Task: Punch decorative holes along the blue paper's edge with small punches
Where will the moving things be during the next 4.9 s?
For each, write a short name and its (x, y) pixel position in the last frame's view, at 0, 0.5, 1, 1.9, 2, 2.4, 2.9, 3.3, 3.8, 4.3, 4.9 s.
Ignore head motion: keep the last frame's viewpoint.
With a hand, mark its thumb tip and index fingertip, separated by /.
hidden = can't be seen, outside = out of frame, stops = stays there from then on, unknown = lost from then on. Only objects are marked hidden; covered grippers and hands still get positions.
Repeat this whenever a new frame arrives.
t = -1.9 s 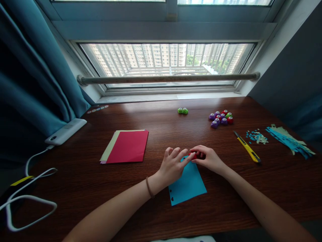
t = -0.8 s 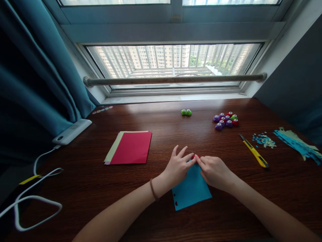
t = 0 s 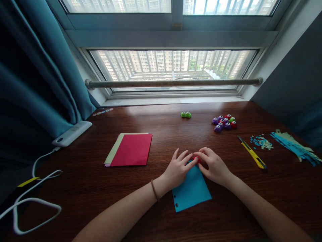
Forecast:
blue paper sheet: (191, 189) (190, 188) (189, 192) (189, 191) (189, 191) (189, 191) (189, 190) (188, 190) (188, 189) (188, 182) (188, 154)
small red paper punch: (197, 159) (205, 147) (222, 136) (222, 129) stops
left hand: (188, 168)/(198, 160) (196, 174)/(191, 160) (197, 180)/(190, 167) (193, 171)/(189, 169) (193, 171)/(190, 168) (193, 172)/(190, 168) (186, 161)/(188, 158) (178, 167)/(173, 163) (172, 178)/(170, 170) (174, 171)/(172, 166) (175, 149)/(172, 148)
right hand: (200, 162)/(195, 157) (205, 149)/(204, 146) (220, 135)/(222, 134) (198, 163)/(197, 160) (197, 162)/(197, 160) (199, 160)/(202, 159) (252, 131)/(251, 132) (257, 132)/(256, 131) (225, 131)/(223, 130) (194, 121)/(193, 118) (189, 116)/(190, 115)

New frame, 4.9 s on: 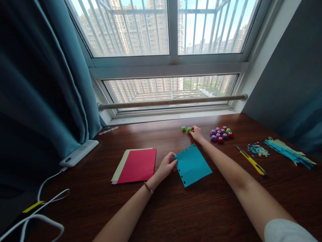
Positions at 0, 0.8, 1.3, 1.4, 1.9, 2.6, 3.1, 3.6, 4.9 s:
blue paper sheet: (193, 165) (186, 167) (185, 167) (185, 167) (185, 167) (187, 169) (191, 172) (191, 175) (193, 178)
small green paper punch: (189, 130) (203, 157) (202, 157) (202, 157) (201, 159) (200, 160) (201, 160) (201, 161) hidden
left hand: (179, 160)/(176, 160) (176, 156)/(175, 156) (176, 156)/(175, 156) (176, 155)/(175, 156) (176, 155)/(175, 156) (178, 158)/(176, 158) (181, 163)/(179, 163) (180, 163)/(179, 163) (196, 169)/(203, 161)
right hand: (189, 130)/(190, 128) (202, 164)/(203, 158) (203, 165)/(202, 159) (203, 164)/(202, 159) (204, 165)/(200, 159) (203, 165)/(199, 159) (204, 164)/(199, 160) (203, 165)/(199, 159) (205, 168)/(203, 169)

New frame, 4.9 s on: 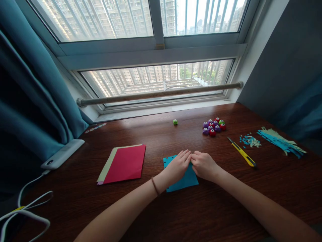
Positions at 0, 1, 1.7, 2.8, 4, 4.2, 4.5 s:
small green paper punch: hidden (190, 158) (202, 141) (211, 136) stops
left hand: (185, 165)/(193, 156) (178, 170)/(181, 157) (179, 173)/(181, 159) (179, 178)/(181, 163) stops
right hand: (194, 164)/(193, 164) (190, 161)/(187, 154) (205, 139)/(200, 142) (215, 138)/(215, 133) (190, 157)/(190, 158) (189, 159)/(189, 160) (193, 152)/(194, 153)

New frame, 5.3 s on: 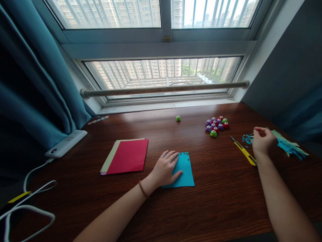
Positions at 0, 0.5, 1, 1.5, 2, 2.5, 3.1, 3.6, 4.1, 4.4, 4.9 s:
small green paper punch: (178, 118) (178, 118) (177, 119) (178, 122) (199, 147) (195, 154) (192, 156) (191, 158) stops
left hand: (183, 172)/(181, 157) (182, 172)/(181, 157) (182, 173)/(181, 158) (181, 172)/(181, 160) (181, 170)/(182, 162) (180, 165)/(180, 158) (179, 165)/(179, 158) (181, 166)/(178, 157) (181, 167)/(178, 154) stops
right hand: (256, 130)/(256, 129) (225, 130)/(224, 130) (181, 122)/(175, 118) (177, 124)/(178, 121) (203, 147)/(199, 143) (195, 158)/(194, 153) (194, 161)/(192, 155) (194, 161)/(190, 156) (191, 164)/(191, 160) stops

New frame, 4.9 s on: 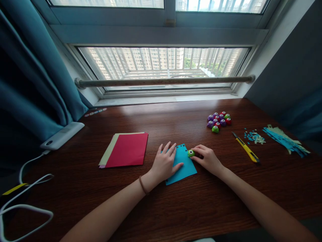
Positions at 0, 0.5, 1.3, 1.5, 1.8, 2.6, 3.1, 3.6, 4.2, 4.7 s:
small green paper punch: (191, 153) (190, 157) (190, 157) hidden hidden hidden (192, 157) (205, 143) (204, 155) (200, 155)
left hand: (183, 163)/(178, 147) (183, 164)/(178, 148) (183, 163)/(186, 150) (183, 168)/(193, 157) (181, 171)/(195, 158) (185, 171)/(196, 159) (184, 168)/(190, 151) (185, 168)/(186, 151) (184, 170)/(184, 154) (185, 171)/(183, 153)
right hand: (192, 157)/(190, 154) (192, 160)/(189, 156) (192, 162)/(189, 154) (194, 163)/(194, 163) (194, 163)/(194, 165) (193, 163)/(192, 164) (194, 160)/(190, 154) (206, 142)/(203, 143) (195, 156)/(196, 156) (192, 157)/(192, 158)

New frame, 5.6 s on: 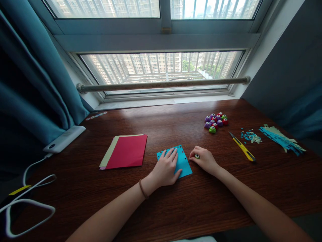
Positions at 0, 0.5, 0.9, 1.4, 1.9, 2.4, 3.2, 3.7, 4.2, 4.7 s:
blue paper sheet: (178, 162) (177, 163) (177, 163) (177, 162) (178, 162) (178, 163) (185, 163) (186, 156) (191, 159) (191, 157)
small green paper punch: (197, 156) (248, 134) (235, 133) (223, 132) (220, 127) stops
left hand: (182, 171)/(180, 155) (182, 171)/(180, 155) (182, 171)/(180, 154) (182, 172)/(181, 154) (182, 172)/(182, 155) (182, 172)/(182, 155) (183, 169)/(183, 156) (184, 179)/(189, 171) (185, 182)/(192, 168) (185, 178)/(191, 162)
right hand: (191, 158)/(191, 159) (239, 132)/(240, 133) unknown

